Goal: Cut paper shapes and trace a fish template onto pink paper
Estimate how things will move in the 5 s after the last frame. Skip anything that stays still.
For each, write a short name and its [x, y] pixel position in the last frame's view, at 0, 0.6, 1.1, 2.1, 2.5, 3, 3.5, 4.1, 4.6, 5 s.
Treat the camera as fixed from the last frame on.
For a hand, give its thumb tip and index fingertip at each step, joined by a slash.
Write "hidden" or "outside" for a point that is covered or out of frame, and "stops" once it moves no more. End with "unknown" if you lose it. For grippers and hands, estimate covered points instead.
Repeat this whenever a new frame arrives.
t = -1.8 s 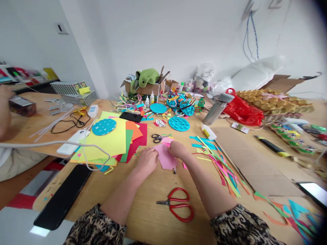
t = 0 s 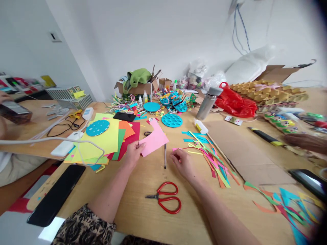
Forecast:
large notched pink paper sheet: [154, 140] [161, 147] [164, 148] [166, 141] [138, 125] [134, 125] [127, 129] [119, 134] hidden hidden
left hand: [148, 144]/[147, 143] [153, 150]/[153, 151] [156, 150]/[153, 154] [129, 136]/[127, 144] [120, 146]/[115, 140] [115, 146]/[112, 142] [104, 138]/[104, 137] [116, 140]/[114, 140] [132, 141]/[133, 144] [148, 147]/[148, 151]
right hand: [172, 154]/[171, 158] [172, 151]/[172, 150] [172, 151]/[178, 159] [173, 143]/[177, 152] [144, 126]/[148, 133] [140, 125]/[141, 126] unknown

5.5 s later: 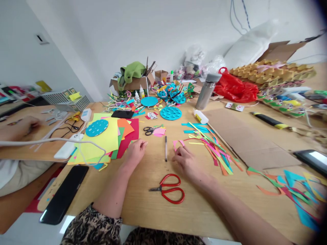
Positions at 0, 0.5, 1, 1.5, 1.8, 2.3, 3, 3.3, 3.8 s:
clear pen with black ends: [166, 148] [166, 148] [162, 142] [162, 143] [166, 149] stops
left hand: [146, 143]/[145, 147] [145, 143]/[145, 146] [137, 137]/[137, 141] [133, 136]/[133, 140] [135, 137]/[135, 141] [137, 138]/[137, 142] stops
right hand: [177, 159]/[171, 163] [169, 163]/[162, 163] [168, 152]/[157, 152] [163, 151]/[158, 153] [178, 167]/[173, 170] [189, 167]/[175, 166] [208, 178]/[203, 188] [209, 187]/[200, 196] [242, 214]/[233, 226]

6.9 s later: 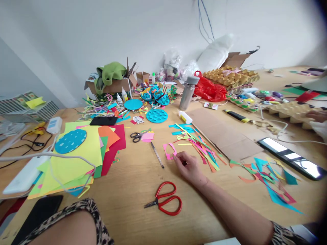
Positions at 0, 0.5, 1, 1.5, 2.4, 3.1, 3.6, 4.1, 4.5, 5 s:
small pink paper rectangle: [148, 137] [148, 137] [148, 137] [148, 137] [148, 137] [148, 137] [148, 137] [148, 137] [150, 134] [162, 169]
red-handled scissors: [165, 199] [165, 199] [165, 199] [164, 199] [163, 195] [185, 188] [201, 178] stops
small black scissors: [138, 136] [138, 136] [138, 136] [141, 135] [142, 134] [137, 133] [133, 131] [132, 134] stops
clear pen with black ends: [157, 154] [157, 154] [157, 154] [157, 154] [157, 154] [157, 154] [157, 154] [155, 151] [177, 145] [187, 128]
pile of colorful paper cutouts: [149, 133] [149, 133] [149, 133] [149, 133] [149, 133] [149, 133] [149, 133] [149, 133] [149, 131] [158, 157]
bright pink paper scrap with fish-shaped hole: [170, 151] [170, 151] [170, 151] [170, 151] [170, 151] [170, 151] [170, 151] [170, 151] [179, 141] [180, 146]
right hand: [175, 157]/[176, 161] [175, 157]/[176, 162] [168, 213]/[166, 199] [165, 206]/[166, 200] [164, 201]/[166, 199] [190, 190]/[188, 192] [179, 163]/[182, 166] [163, 159]/[164, 163] [178, 147]/[177, 150] [187, 140]/[184, 145]

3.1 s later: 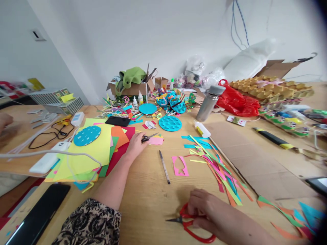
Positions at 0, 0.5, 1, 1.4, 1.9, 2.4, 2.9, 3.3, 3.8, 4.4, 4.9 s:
small pink paper rectangle: [156, 141] [156, 141] [156, 141] [159, 142] [167, 185] [168, 187] [165, 189] [164, 189] [152, 169] [144, 161] [174, 192]
red-handled scissors: [191, 222] [214, 218] stops
clear pen with black ends: [164, 167] [164, 167] [162, 162] [188, 161] [202, 144] [198, 149] [191, 154] [194, 153] [180, 170] [181, 161] [202, 164]
pile of colorful paper cutouts: [157, 137] [157, 137] [157, 137] [159, 138] [165, 171] [170, 178] [160, 182] stops
bright pink paper scrap with fish-shaped hole: [180, 166] [180, 166] [180, 166] [192, 157] [193, 165] stops
left hand: [147, 141]/[146, 134] [143, 139]/[141, 132] [151, 141]/[155, 134] [157, 145]/[161, 139] [163, 185]/[172, 175] [166, 190]/[170, 173] [161, 193]/[160, 184] [162, 189]/[160, 185] [152, 169]/[150, 164] [146, 161]/[143, 156] [167, 190]/[175, 181]
right hand: [197, 221]/[195, 223] [188, 183]/[191, 187] [170, 173]/[170, 178] [188, 163]/[187, 165] [200, 157]/[196, 162] [197, 159]/[194, 166] [192, 165]/[190, 171] [193, 165]/[193, 170] [182, 179]/[182, 184] [182, 173]/[179, 172] [198, 169]/[198, 162]

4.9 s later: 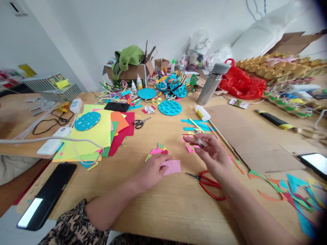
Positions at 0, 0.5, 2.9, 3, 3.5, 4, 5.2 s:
small pink paper rectangle: [172, 167] [174, 168] [166, 143] [163, 140] [166, 140] [164, 139] [160, 142]
red-handled scissors: [207, 183] [207, 183] [209, 185] [207, 181] [186, 150] [187, 155] [180, 165]
clear pen with black ends: [200, 141] [203, 147] [180, 145] stops
left hand: [165, 167]/[173, 159] [172, 177]/[175, 175] [168, 148]/[166, 141] [166, 144]/[163, 136] [170, 144]/[168, 138] [172, 145]/[170, 145] [171, 145]/[169, 146]
right hand: [195, 146]/[195, 139] [196, 146]/[189, 149] [209, 182]/[208, 185] [207, 176]/[207, 180] [176, 147]/[185, 149] [178, 149]/[181, 156] [169, 156]/[172, 168]

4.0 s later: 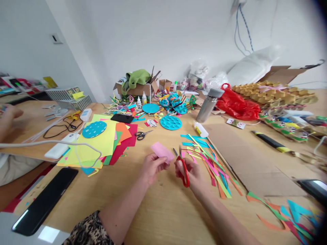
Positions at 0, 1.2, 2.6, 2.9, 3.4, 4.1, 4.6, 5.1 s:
red-handled scissors: [183, 168] [175, 178] stops
right hand: [174, 162]/[178, 169] [167, 168]/[169, 182] stops

